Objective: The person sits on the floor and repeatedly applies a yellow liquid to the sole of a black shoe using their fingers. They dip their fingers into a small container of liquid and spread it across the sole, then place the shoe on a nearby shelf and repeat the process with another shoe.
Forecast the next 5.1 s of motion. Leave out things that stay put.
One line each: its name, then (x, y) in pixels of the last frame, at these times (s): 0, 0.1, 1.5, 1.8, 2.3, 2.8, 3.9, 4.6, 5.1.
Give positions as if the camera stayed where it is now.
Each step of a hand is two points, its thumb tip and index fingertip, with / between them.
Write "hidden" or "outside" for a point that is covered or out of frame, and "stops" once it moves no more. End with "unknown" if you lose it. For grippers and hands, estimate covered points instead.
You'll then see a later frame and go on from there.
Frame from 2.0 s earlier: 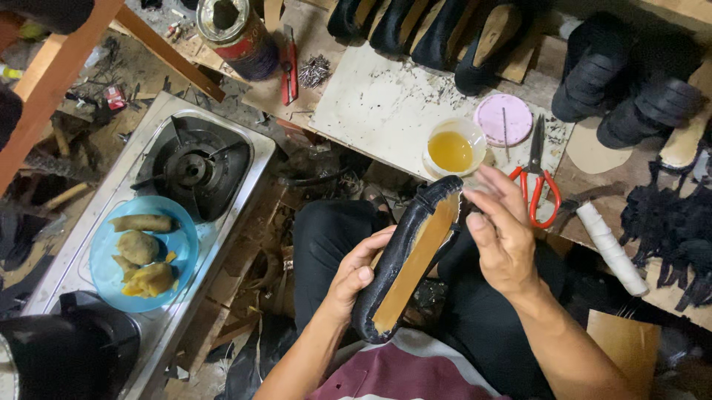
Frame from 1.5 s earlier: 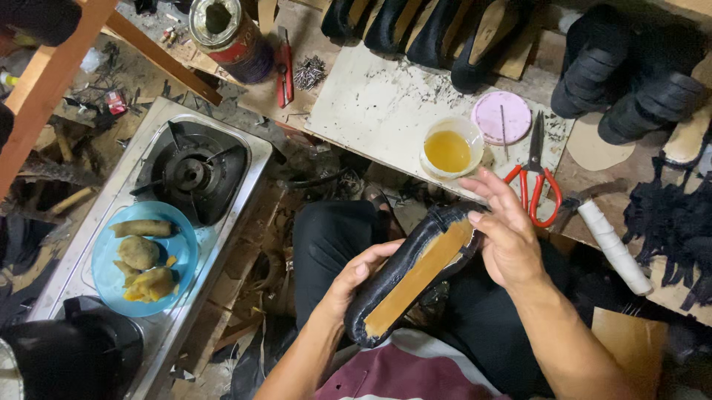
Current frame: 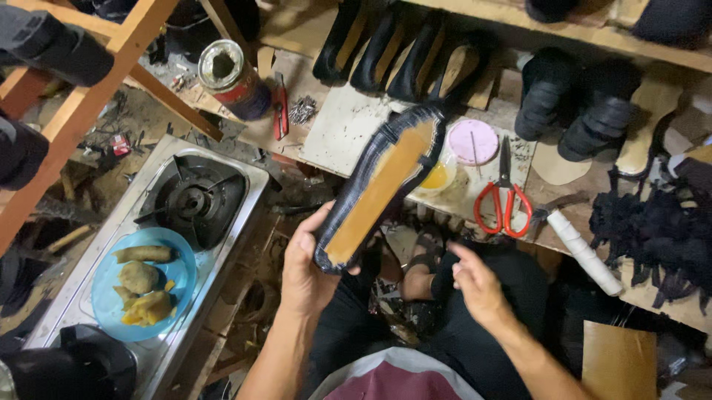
black shoe with tan sole on a wooden last: (380, 189) (373, 172) outside outside outside outside outside stops
left hand: (303, 239)/(331, 207) (298, 226)/(326, 191) outside outside outside outside (331, 261)/(321, 238) (408, 340)/(411, 333) (409, 332)/(406, 326)
right hand: (451, 264)/(447, 241) (444, 269)/(441, 256) (416, 299)/(418, 284) (416, 301)/(420, 290) (415, 303)/(417, 290) (417, 302)/(417, 287) (416, 299)/(418, 293) (432, 296)/(418, 278) (410, 298)/(414, 292)

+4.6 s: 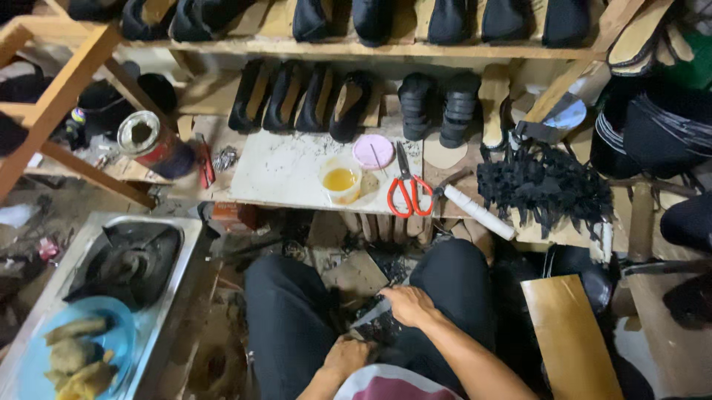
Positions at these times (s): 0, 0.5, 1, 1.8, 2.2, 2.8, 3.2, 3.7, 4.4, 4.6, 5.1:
black shoe with tan sole on a wooden last: (220, 11) (220, 11) (220, 11) (220, 11) (220, 11) outside (242, 137) (336, 249) (325, 277) (327, 270) (340, 277)
right hand: (386, 296)/(370, 284) (371, 310)/(375, 304) (383, 280)/(386, 278) (366, 268)/(370, 257) (376, 273)/(378, 260) (373, 272)/(376, 261) (359, 284)/(354, 267) (341, 214)/(360, 175) (341, 207)/(350, 179) (338, 216)/(345, 185) (354, 223)/(345, 215)

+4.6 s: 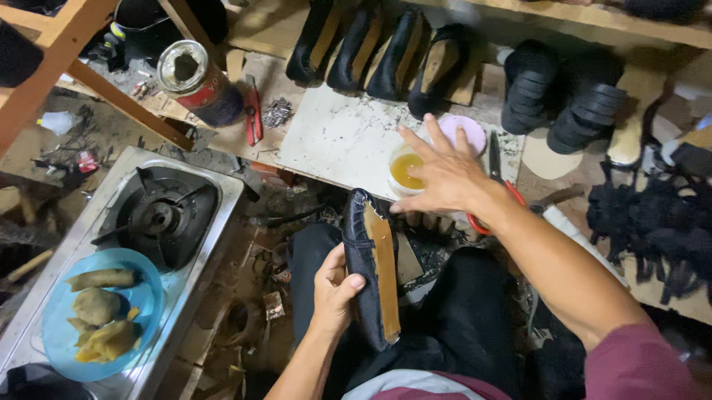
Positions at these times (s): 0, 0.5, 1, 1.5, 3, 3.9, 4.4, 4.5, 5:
black shoe with tan sole on a wooden last: (373, 270) (388, 285) (396, 295) (394, 296) (375, 276) (394, 284) (389, 282) (390, 281) (354, 244)
left hand: (361, 277)/(358, 238) (377, 298)/(370, 243) (386, 308)/(384, 255) (389, 315)/(384, 259) (355, 290)/(357, 244) (376, 291)/(382, 246) (372, 283)/(383, 243) (372, 282)/(382, 242) (354, 270)/(336, 228)
right hand: (397, 211)/(409, 172) (426, 238)/(415, 222) (414, 263)/(398, 243) (422, 253)/(413, 235) (417, 220)/(421, 215) (410, 262)/(397, 242) (404, 287)/(391, 266) (403, 290)/(394, 268) (398, 336)/(398, 258)

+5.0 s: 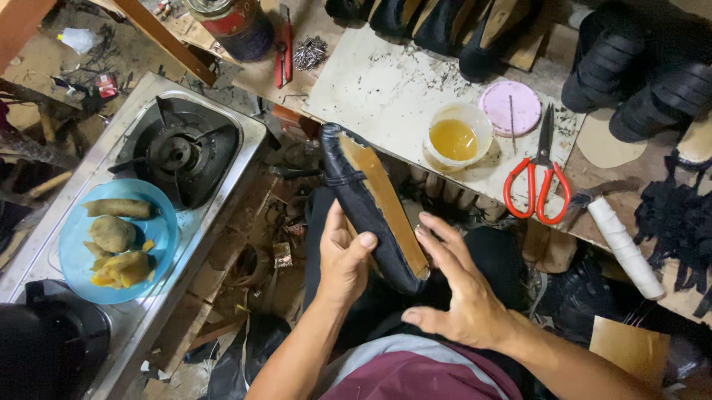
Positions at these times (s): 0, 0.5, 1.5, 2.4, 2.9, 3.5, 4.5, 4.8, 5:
black shoe with tan sole on a wooden last: (375, 209) (373, 220) (406, 219) (376, 203) (371, 256) (378, 260) (389, 265) (381, 267) (378, 268)
left hand: (372, 236)/(358, 189) (352, 225)/(363, 194) (384, 222)/(389, 187) (347, 219)/(359, 187) (326, 233)/(379, 204) (347, 249)/(379, 211) (364, 267)/(387, 227) (351, 255)/(383, 219) (348, 256)/(383, 221)
right hand: (409, 308)/(421, 230) (427, 169)/(450, 132) (414, 310)/(398, 287) (409, 296)/(433, 226) (433, 174)/(446, 138) (446, 223)/(439, 201) (435, 232)/(427, 211) (454, 230)/(442, 202) (437, 238)/(430, 208)

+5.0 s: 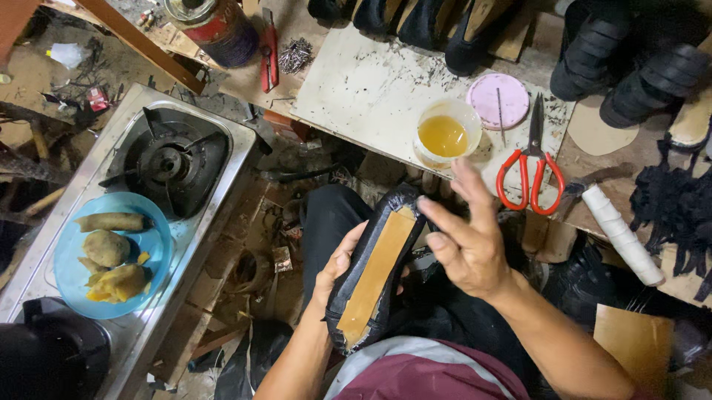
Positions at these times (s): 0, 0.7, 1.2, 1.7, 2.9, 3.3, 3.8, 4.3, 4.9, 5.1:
black shoe with tan sole on a wooden last: (375, 268) (384, 265) (387, 267) (367, 256) (393, 251) (394, 250) (389, 249) (378, 240) (397, 233) (400, 237)
left hand: (344, 257)/(378, 221) (357, 265)/(378, 224) (365, 265)/(383, 226) (335, 244)/(364, 209) (363, 254)/(377, 206) (367, 253)/(380, 206) (363, 237)/(376, 204) (342, 242)/(364, 196) (365, 229)/(384, 191) (369, 225)/(392, 196)
right hand: (431, 236)/(423, 205) (432, 225)/(423, 200) (417, 234)/(408, 211) (430, 172)/(440, 141) (396, 296)/(380, 278) (399, 276)/(387, 252) (407, 271)/(403, 252) (445, 155)/(460, 155) (391, 302)/(372, 278) (396, 316)/(379, 300)

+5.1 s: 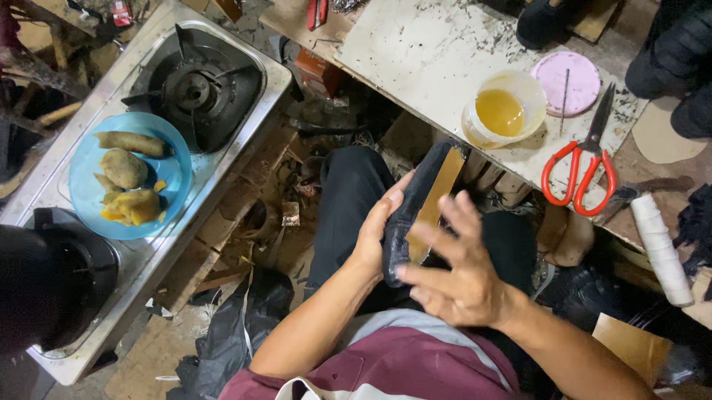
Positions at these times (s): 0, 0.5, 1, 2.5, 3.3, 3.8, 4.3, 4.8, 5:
black shoe with tan sole on a wooden last: (424, 211) (426, 218) (426, 222) (427, 250) (417, 201) (442, 121) outside outside outside
left hand: (395, 193)/(423, 167) (399, 190)/(432, 186) (399, 196)/(434, 180) (390, 249)/(427, 201) (326, 180)/(410, 186) (408, 190)/(413, 161) outside outside outside
right hand: (408, 289)/(395, 270) (403, 292)/(393, 276) (416, 304)/(409, 279) (461, 266)/(475, 233) (467, 269)/(483, 193) (470, 224)/(499, 159) (459, 238)/(479, 199) (434, 239)/(443, 206) (434, 237)/(439, 209)

